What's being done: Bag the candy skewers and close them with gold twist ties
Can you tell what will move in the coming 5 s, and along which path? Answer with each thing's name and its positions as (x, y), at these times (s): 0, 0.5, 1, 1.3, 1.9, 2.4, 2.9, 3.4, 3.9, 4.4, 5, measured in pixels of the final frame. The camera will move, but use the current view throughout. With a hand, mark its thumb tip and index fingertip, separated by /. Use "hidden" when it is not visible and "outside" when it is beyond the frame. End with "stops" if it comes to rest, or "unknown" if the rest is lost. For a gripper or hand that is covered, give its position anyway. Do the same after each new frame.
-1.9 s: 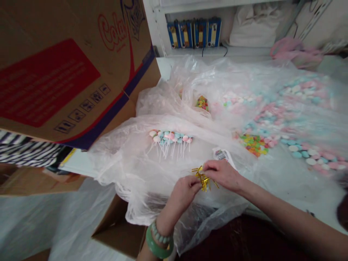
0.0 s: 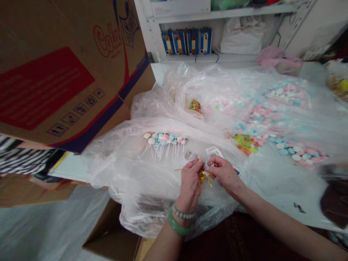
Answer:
single printed clear candy bag: (197, 159) (194, 169) (184, 170) (176, 166) (178, 158) (186, 156) (186, 155) (184, 157) (192, 160) (180, 164) (185, 159)
pastel marshmallow candy skewer: hidden hidden hidden (182, 143) (206, 163) (210, 164) (211, 163) (212, 160) (210, 164) (207, 168) (209, 170)
left hand: (205, 161)/(202, 164) (188, 159)/(187, 163) (181, 162)/(182, 166) (173, 163)/(174, 163) (173, 157)/(174, 158) (180, 155)/(180, 155) (182, 155)/(184, 155) (184, 158)/(185, 158) (188, 161)/(189, 163) (185, 161)/(186, 165) (186, 158)/(185, 161)
right hand: (206, 168)/(209, 166) (199, 171)/(204, 178) (187, 161)/(193, 169) (181, 146)/(183, 146) (226, 180)/(226, 184) (233, 179)/(230, 183) (239, 180)/(232, 179) (237, 178)/(232, 180) unknown

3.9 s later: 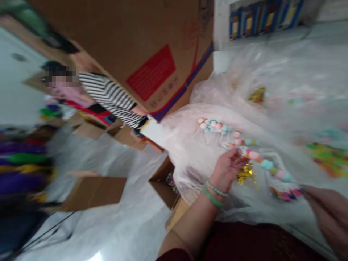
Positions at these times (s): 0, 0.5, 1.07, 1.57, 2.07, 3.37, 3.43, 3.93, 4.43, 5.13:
single printed clear candy bag: (239, 150) (228, 149) (232, 147) (236, 145) hidden (247, 154) (250, 155) (243, 159) (242, 152) (237, 144)
pastel marshmallow candy skewer: (260, 160) (256, 163) (258, 166) (245, 156) hidden (260, 140) (256, 141) (240, 148) (247, 143) (264, 160)
left hand: (234, 150)/(236, 152) (234, 148)/(233, 152) (233, 146)/(232, 148) (246, 154)/(247, 152) unknown

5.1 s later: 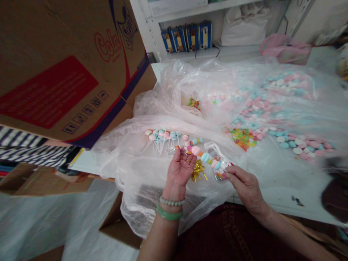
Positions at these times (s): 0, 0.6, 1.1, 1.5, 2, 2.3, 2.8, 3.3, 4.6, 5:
single printed clear candy bag: (184, 150) (178, 149) (176, 150) (177, 150) (179, 151) (178, 151) (180, 150) (188, 151) (188, 149) (193, 149)
pastel marshmallow candy skewer: (205, 157) (203, 161) (202, 159) (201, 160) (202, 164) (201, 162) (202, 160) (201, 160) (193, 154) (194, 150)
left hand: (180, 150)/(182, 152) (178, 148)/(180, 149) (178, 150)/(181, 151) (182, 150)/(185, 151) (183, 153)/(184, 154) (181, 153)/(185, 154) (184, 152)/(189, 154) (189, 152)/(194, 156) (185, 146)/(192, 146) (194, 150)/(201, 152)
right hand: (226, 175)/(223, 177) (227, 175)/(224, 176) (226, 176)/(223, 174) (222, 176)/(221, 177) (221, 174)/(223, 178) (222, 173)/(222, 176) (223, 173)/(222, 175) (221, 174)/(221, 177) (208, 171)/(208, 175) (203, 167)/(204, 168)

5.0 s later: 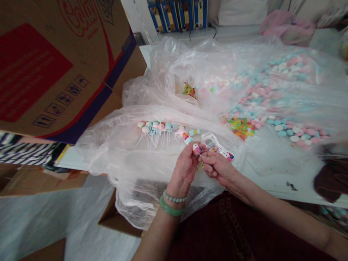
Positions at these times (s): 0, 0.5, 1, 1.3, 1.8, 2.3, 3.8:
single printed clear candy bag: (190, 141) (183, 147) (189, 146) (189, 145) (188, 147) (196, 147) (179, 144)
pastel marshmallow candy skewer: (191, 142) (184, 147) (189, 146) (189, 145) (188, 147) (196, 147) (179, 144)
left hand: (192, 142)/(199, 144) (183, 138)/(184, 138) (200, 147)/(198, 155) (199, 146)/(203, 147) (202, 143)/(204, 144) (204, 163)/(206, 172) (181, 158)/(183, 161)
right hand: (201, 159)/(202, 161) (204, 159)/(205, 163) (203, 157)/(197, 149) (205, 157)/(200, 160) (198, 154)/(197, 158) (200, 161)/(198, 158) (207, 167)/(206, 169)

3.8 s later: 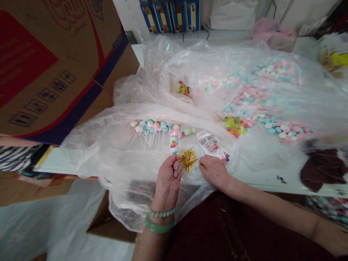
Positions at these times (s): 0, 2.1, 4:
single printed clear candy bag: (174, 142) (196, 173) hidden
pastel marshmallow candy skewer: (174, 142) (196, 173) hidden
left hand: (177, 156)/(178, 159) (185, 156)/(206, 167) (145, 202)/(142, 201)
right hand: (203, 165)/(202, 167) (193, 171)/(198, 168) unknown

